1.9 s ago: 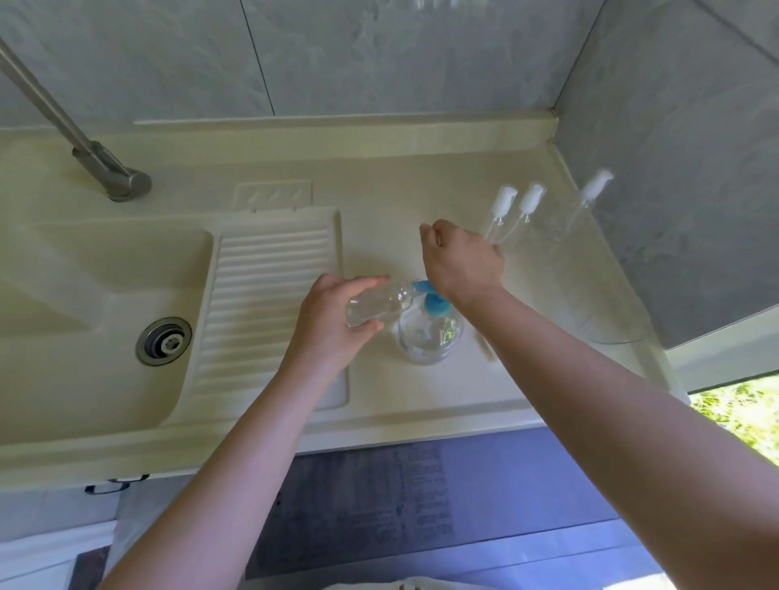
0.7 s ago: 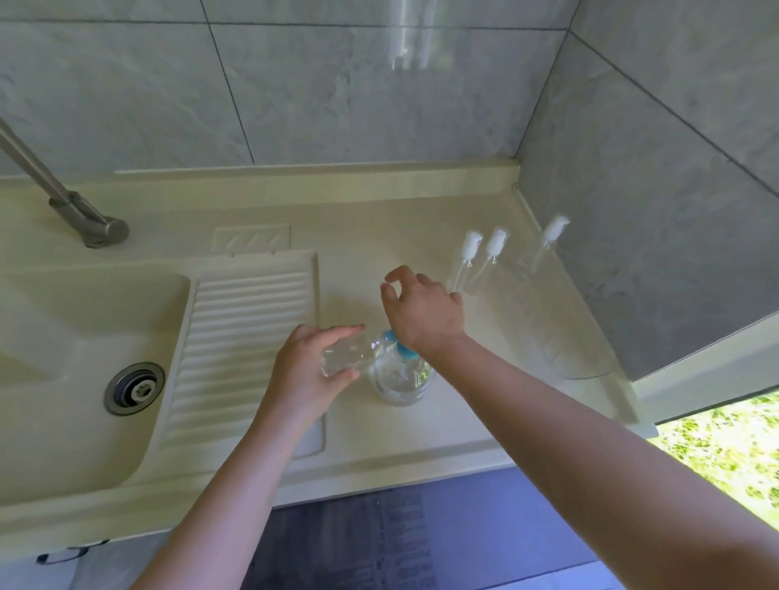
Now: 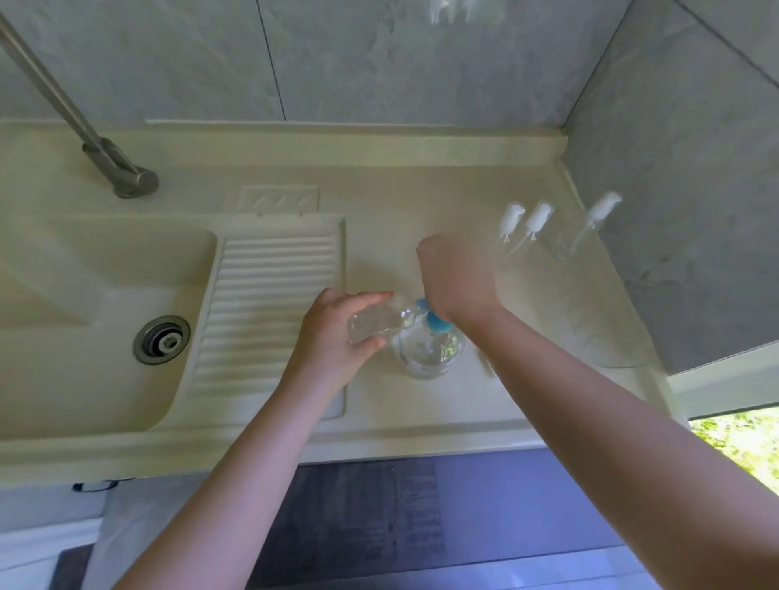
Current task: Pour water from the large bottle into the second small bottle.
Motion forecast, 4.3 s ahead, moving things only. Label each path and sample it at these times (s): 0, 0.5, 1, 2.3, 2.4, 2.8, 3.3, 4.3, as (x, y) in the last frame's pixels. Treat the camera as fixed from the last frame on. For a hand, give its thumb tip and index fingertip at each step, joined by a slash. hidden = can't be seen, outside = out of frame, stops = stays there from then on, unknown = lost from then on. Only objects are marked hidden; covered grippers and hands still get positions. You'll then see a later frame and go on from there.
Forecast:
right hand: (430, 245)/(425, 243) (435, 243)/(431, 246) (432, 228)/(436, 220) (425, 234)/(431, 220) (425, 239)/(431, 225) (433, 238)/(440, 222) (436, 232)/(443, 217) (443, 239)/(450, 228)

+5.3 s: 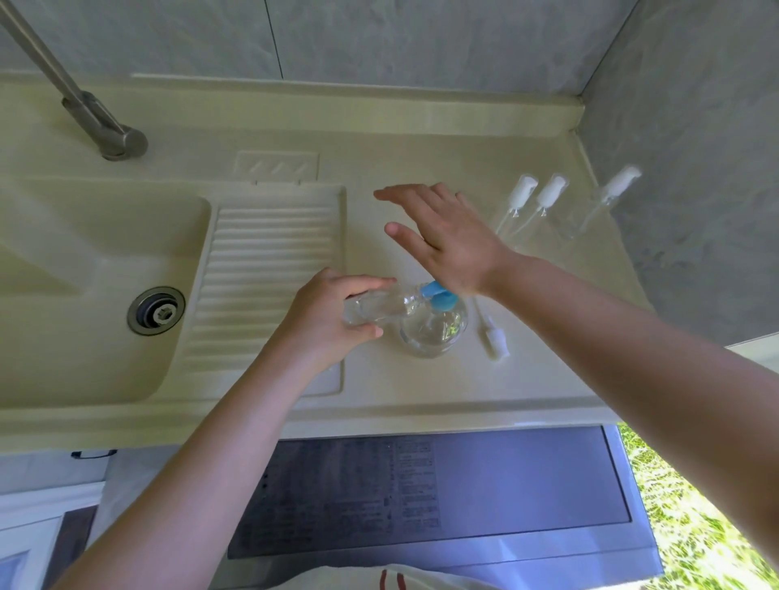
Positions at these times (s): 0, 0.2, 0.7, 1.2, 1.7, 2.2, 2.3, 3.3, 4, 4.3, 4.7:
right hand: (392, 223)/(384, 195) (405, 205)/(398, 183) (434, 199)/(433, 180) (443, 209)/(442, 182) (451, 196)/(446, 160) (458, 216)/(449, 179) (457, 208)/(452, 176) (456, 220)/(453, 198) (455, 224)/(452, 206) (455, 217)/(453, 197) (453, 222)/(450, 209)

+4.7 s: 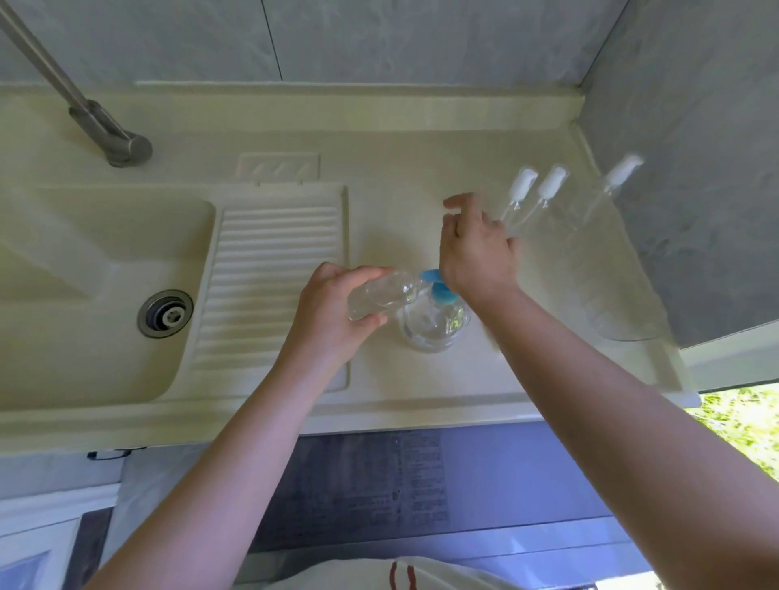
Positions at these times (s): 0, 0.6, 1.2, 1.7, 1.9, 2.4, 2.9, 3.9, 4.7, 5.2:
right hand: (454, 216)/(451, 203) (449, 204)/(448, 192) (446, 214)/(444, 209) (444, 200)/(441, 207) (442, 217)/(440, 223) (453, 202)/(450, 204) (444, 227)/(433, 213) (421, 221)/(421, 206) (435, 217)/(430, 210) (430, 208)/(430, 198)

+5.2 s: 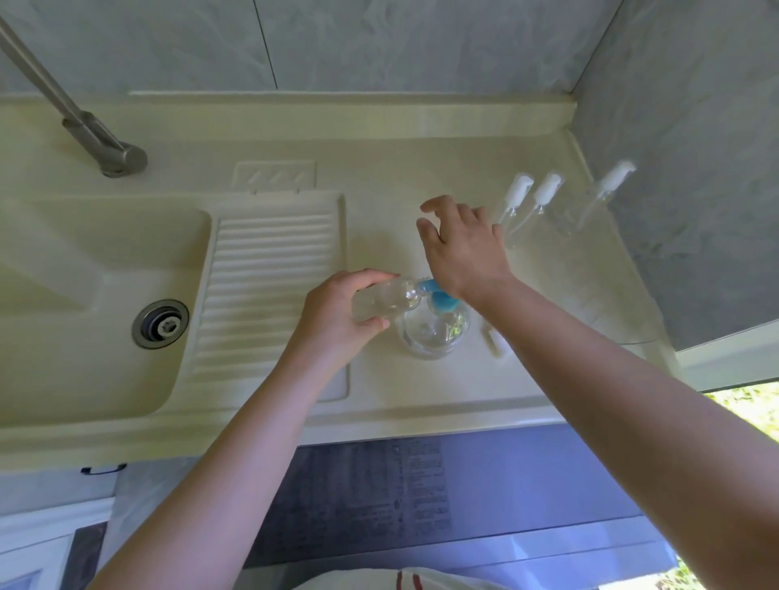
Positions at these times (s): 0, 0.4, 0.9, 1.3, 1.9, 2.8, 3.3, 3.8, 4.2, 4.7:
right hand: (428, 216)/(427, 206) (427, 208)/(426, 199) (431, 220)/(427, 209) (430, 225)/(422, 219) (429, 222)/(419, 213) (405, 210)/(413, 203) (433, 191)/(426, 191) (428, 207)/(427, 203) (420, 213)/(420, 208) (422, 217)/(421, 220)

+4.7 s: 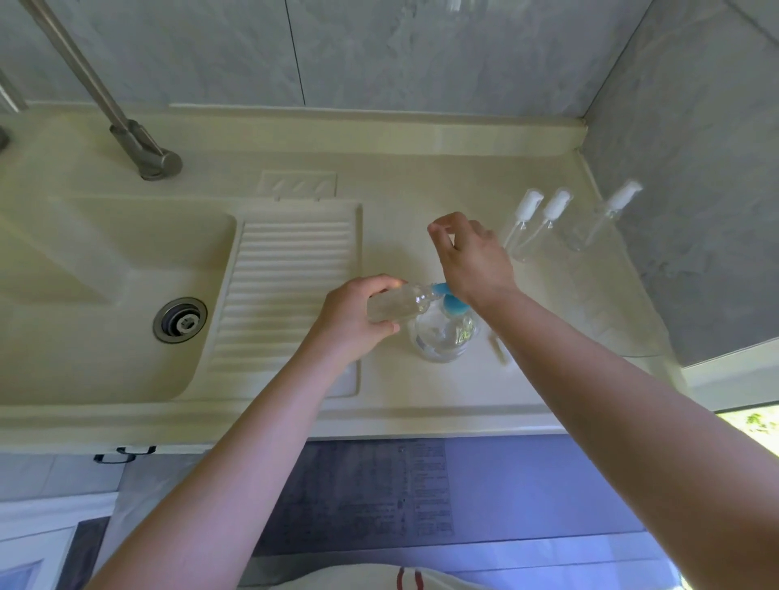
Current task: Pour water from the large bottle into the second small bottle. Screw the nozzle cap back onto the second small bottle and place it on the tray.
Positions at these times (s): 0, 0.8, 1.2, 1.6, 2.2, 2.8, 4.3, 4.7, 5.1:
small clear plastic bottle: (400, 303) (399, 304) (401, 300) (403, 303) (403, 304) (396, 315) (381, 361) (366, 362) (366, 365)
white nozzle cap with tube: (504, 349) (504, 349) (504, 349) (504, 349) (504, 349) (504, 349) (560, 294) (574, 313) (563, 324)
left hand: (396, 325)/(404, 285) (399, 329)/(406, 291) (401, 323)/(409, 286) (402, 323)/(411, 288) (406, 324)/(410, 292) (416, 339)/(406, 309) (409, 391)/(388, 354) (393, 391)/(372, 349) (390, 393)/(371, 355)
right hand: (436, 225)/(435, 229) (441, 218)/(437, 223) (431, 219)/(431, 216) (436, 231)/(429, 227) (443, 225)/(433, 226) (506, 278)/(502, 255) (522, 304)/(530, 269) (528, 299)/(528, 311) (521, 315)/(517, 320)

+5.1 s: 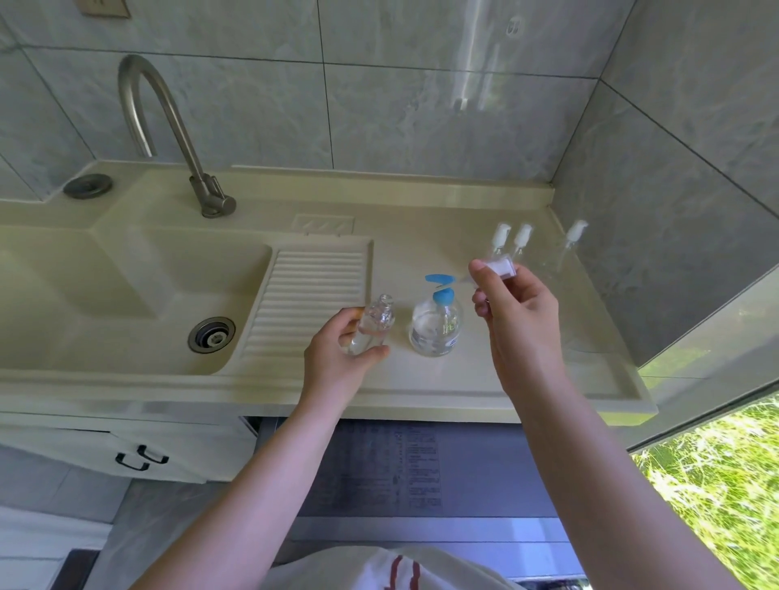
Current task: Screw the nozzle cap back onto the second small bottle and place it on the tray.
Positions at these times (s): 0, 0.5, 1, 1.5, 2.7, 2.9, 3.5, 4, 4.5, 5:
small clear plastic bottle: (371, 326) (377, 332) (409, 334) (420, 346) (414, 309) (419, 312) (427, 322) (428, 331) (434, 334) (460, 332)
white nozzle cap with tube: (498, 269) (495, 267) (457, 275) (454, 276) (443, 249) (455, 255) (456, 265) (450, 265) (456, 267) (492, 264)
left hand: (389, 349)/(375, 319) (392, 356)/(383, 321) (422, 365)/(417, 325) (438, 364)/(434, 322) (434, 324)/(425, 279) (439, 327)/(432, 282) (449, 335)/(439, 288) (453, 342)/(443, 299) (455, 344)/(447, 301) (483, 344)/(475, 302)
right hand: (473, 266)/(473, 274) (468, 267)/(468, 263) (443, 288)/(458, 248) (456, 293)/(440, 259) (441, 243)/(437, 222) (428, 233)/(468, 245) (437, 242)/(443, 210) (445, 261)/(450, 215) (437, 265)/(454, 215) (470, 277)/(473, 265)

